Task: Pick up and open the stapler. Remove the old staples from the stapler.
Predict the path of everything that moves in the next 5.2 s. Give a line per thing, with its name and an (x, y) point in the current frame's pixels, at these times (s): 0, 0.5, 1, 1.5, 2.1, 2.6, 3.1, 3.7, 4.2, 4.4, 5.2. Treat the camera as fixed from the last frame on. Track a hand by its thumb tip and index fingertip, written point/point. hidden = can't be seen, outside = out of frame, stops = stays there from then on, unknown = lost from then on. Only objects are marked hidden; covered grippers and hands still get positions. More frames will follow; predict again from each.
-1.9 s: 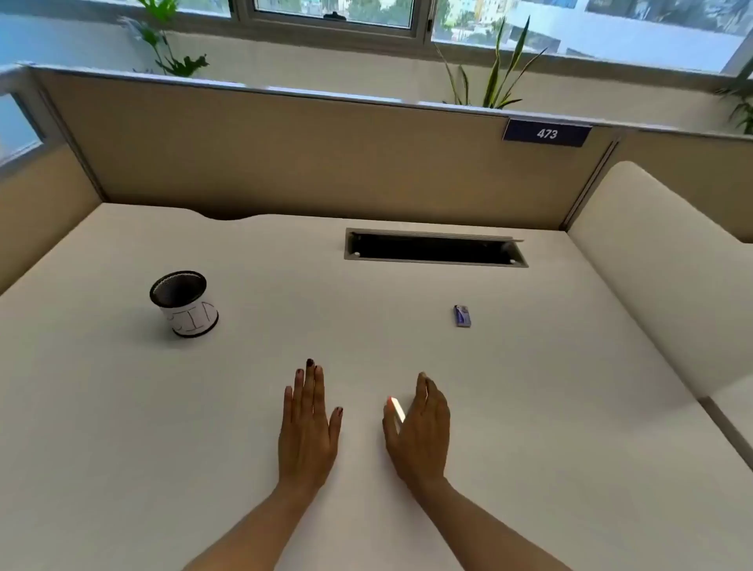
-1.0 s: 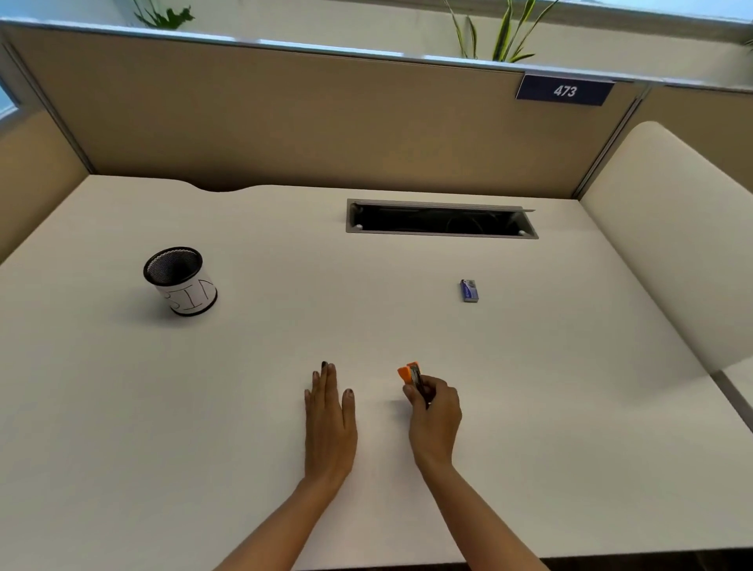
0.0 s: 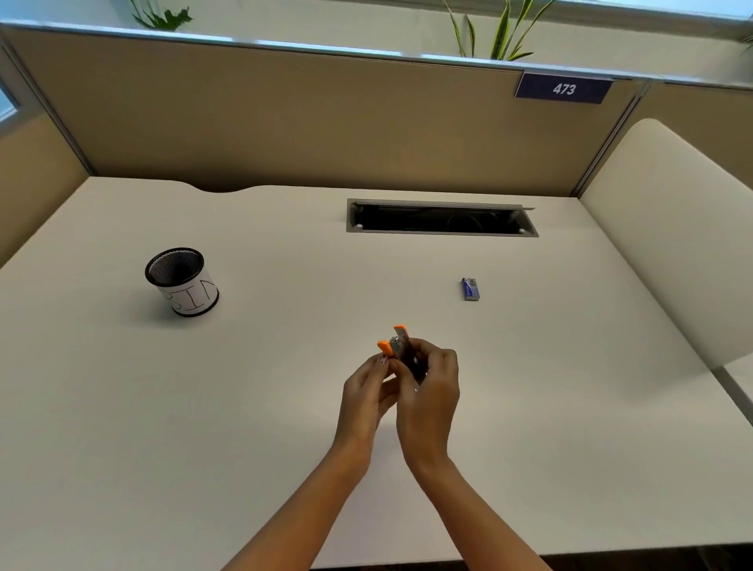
silver stapler with orange tips: (401, 350) (394, 354) (390, 349) (390, 349) (410, 354) (420, 351) (421, 373) (405, 379) (408, 362) (401, 387) (399, 341)
left hand: (388, 362)/(407, 353) (383, 353)/(396, 341) (383, 347)/(398, 338) (377, 342)/(394, 342) (355, 336)/(379, 338) (371, 368)/(390, 353) (389, 360)/(415, 369) (416, 326)/(426, 363) (404, 336)/(412, 372) (412, 338)/(428, 364) (410, 353)/(413, 336)
right hand: (399, 358)/(409, 340) (388, 360)/(397, 336) (396, 346)/(395, 336) (401, 345)/(395, 341) (439, 331)/(423, 322) (450, 325)/(441, 314) (446, 331)/(429, 319) (417, 340)/(396, 338) (404, 349)/(386, 343) (412, 345)/(395, 337) (417, 328)/(417, 311)

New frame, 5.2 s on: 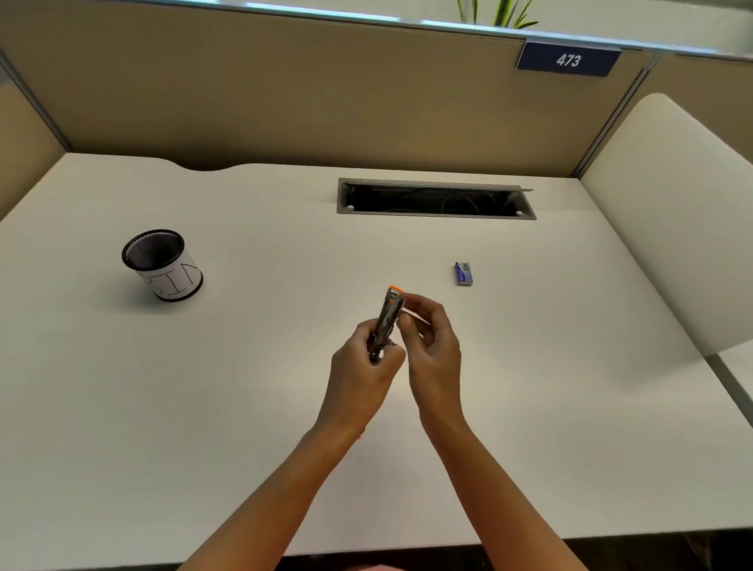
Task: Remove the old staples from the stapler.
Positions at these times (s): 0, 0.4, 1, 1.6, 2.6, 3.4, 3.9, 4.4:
silver stapler with orange tips: (384, 330) (385, 304) (392, 308) (386, 308) (330, 320) (306, 370) (272, 386) (274, 390)
left hand: (395, 343)/(398, 325) (393, 337)/(386, 295) (388, 344)/(383, 297) (369, 323)/(379, 303) (326, 328)/(325, 305) (299, 375)/(306, 363) (267, 379)/(274, 379) (268, 385)/(275, 383)
right hand: (403, 316)/(404, 298) (407, 300)/(404, 285) (404, 301)/(403, 299) (406, 300)/(405, 298) (435, 347)/(430, 340) (438, 365)/(431, 357) (358, 410)/(349, 406) (347, 431)/(342, 430)

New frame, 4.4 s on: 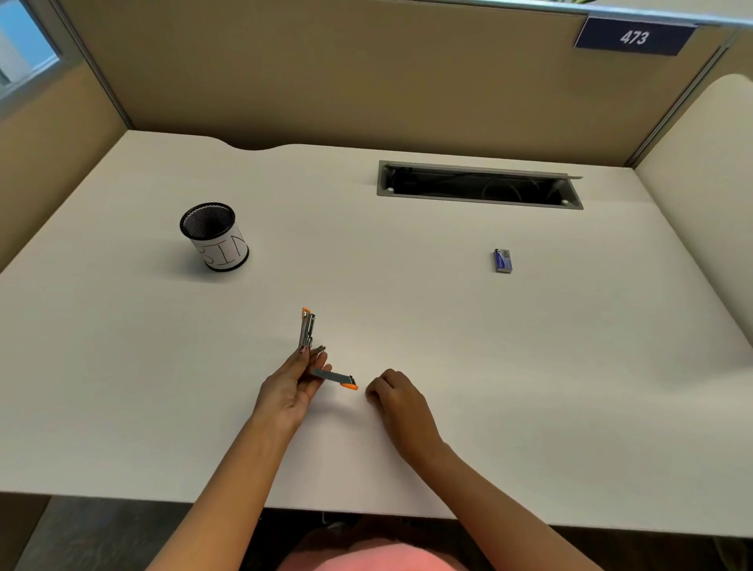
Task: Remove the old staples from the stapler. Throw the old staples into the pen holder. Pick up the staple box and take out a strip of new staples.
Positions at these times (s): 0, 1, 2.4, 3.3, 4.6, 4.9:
silver stapler with orange tips: (315, 358) (366, 371) (388, 388) stops
left hand: (309, 352)/(316, 351) (347, 376)/(347, 366) (273, 353)/(244, 340) (273, 355)/(246, 336) (341, 340)/(331, 315) (355, 325)/(348, 299)
right hand: (381, 403)/(376, 402) (438, 384)/(428, 383) (305, 282)/(298, 274) (225, 196)/(217, 200) (507, 280)/(517, 251) (502, 272)/(504, 246)

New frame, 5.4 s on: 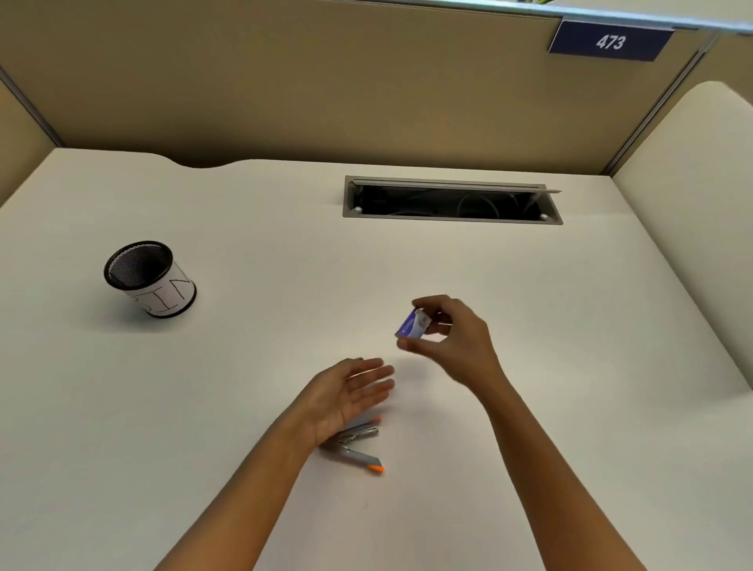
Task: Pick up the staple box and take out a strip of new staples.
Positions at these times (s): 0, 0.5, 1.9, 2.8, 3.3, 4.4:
small blue staple box: (413, 325) (380, 366) (363, 371) (357, 399) (364, 403) (372, 408)
left hand: (362, 364)/(381, 366) (379, 356)/(399, 361) (355, 351)/(390, 347) (354, 372)/(382, 383) (361, 373)/(389, 379) (367, 381)/(400, 390)
right hand: (400, 345)/(415, 305) (391, 346)/(390, 338) (374, 402)/(381, 403) (371, 421)/(372, 415) (388, 408)/(379, 393) (380, 429)/(383, 408)

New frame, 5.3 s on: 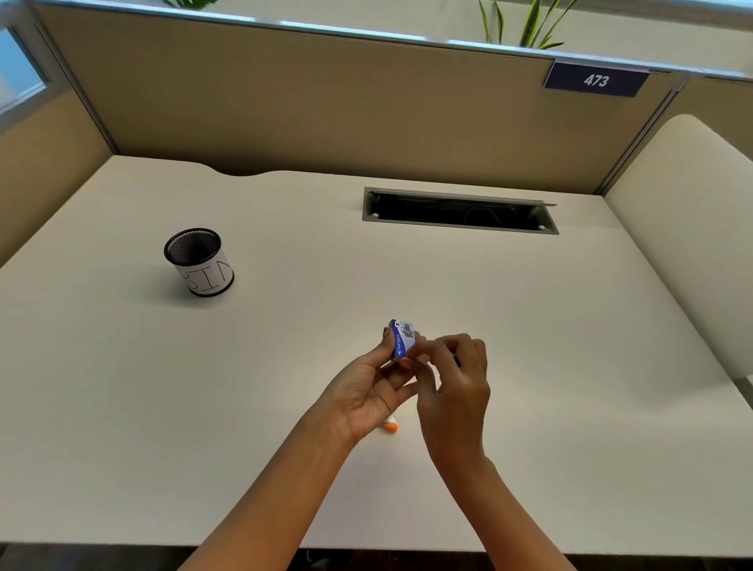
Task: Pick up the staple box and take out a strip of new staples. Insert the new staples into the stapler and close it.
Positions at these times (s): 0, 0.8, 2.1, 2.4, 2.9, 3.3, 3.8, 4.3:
silver stapler with orange tips: (389, 424) (389, 424) (389, 424) (389, 424) (374, 408) (366, 381) (354, 368) (337, 379)
small blue staple box: (402, 338) (401, 343) (468, 301) stops
left hand: (400, 331)/(422, 339) (400, 334)/(417, 341) (368, 355)/(378, 351) (360, 376)/(366, 368) (342, 396)/(364, 381) (355, 376)/(371, 380) (355, 349)/(372, 346) (345, 332)/(341, 363)
right hand: (426, 357)/(419, 348) (422, 346)/(429, 335) (467, 320)/(469, 284) (438, 352)/(441, 345) (384, 420)/(387, 412) (375, 410)/(379, 400) (351, 416)/(360, 397) (409, 412)/(403, 410)

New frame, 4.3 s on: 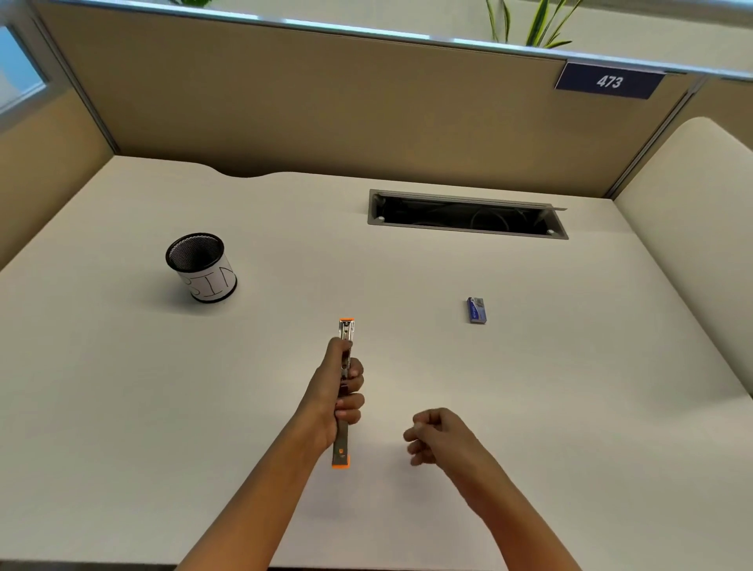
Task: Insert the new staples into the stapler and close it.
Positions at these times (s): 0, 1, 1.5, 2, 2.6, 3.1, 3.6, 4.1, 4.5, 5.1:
silver stapler with orange tips: (344, 394) (362, 410) (367, 418) (375, 422) (378, 418) (386, 402) (383, 401) (378, 415) (380, 418) (378, 421)
left hand: (352, 344)/(348, 378) (386, 353)/(361, 406) (389, 354)/(377, 410) (397, 385)/(410, 404) (405, 379)/(421, 391) (387, 393)/(416, 404) (388, 387)/(413, 403) (395, 382)/(419, 405) (397, 386)/(419, 408) (395, 395)/(414, 419)
right hand: (418, 427)/(411, 425) (397, 336)/(379, 340) (394, 340)/(380, 346) (404, 342)/(385, 352) (407, 336)/(391, 344) (462, 329)/(437, 324) (426, 358)/(426, 340) (421, 371)/(399, 363) (419, 377)/(403, 374) (453, 380)/(413, 377)

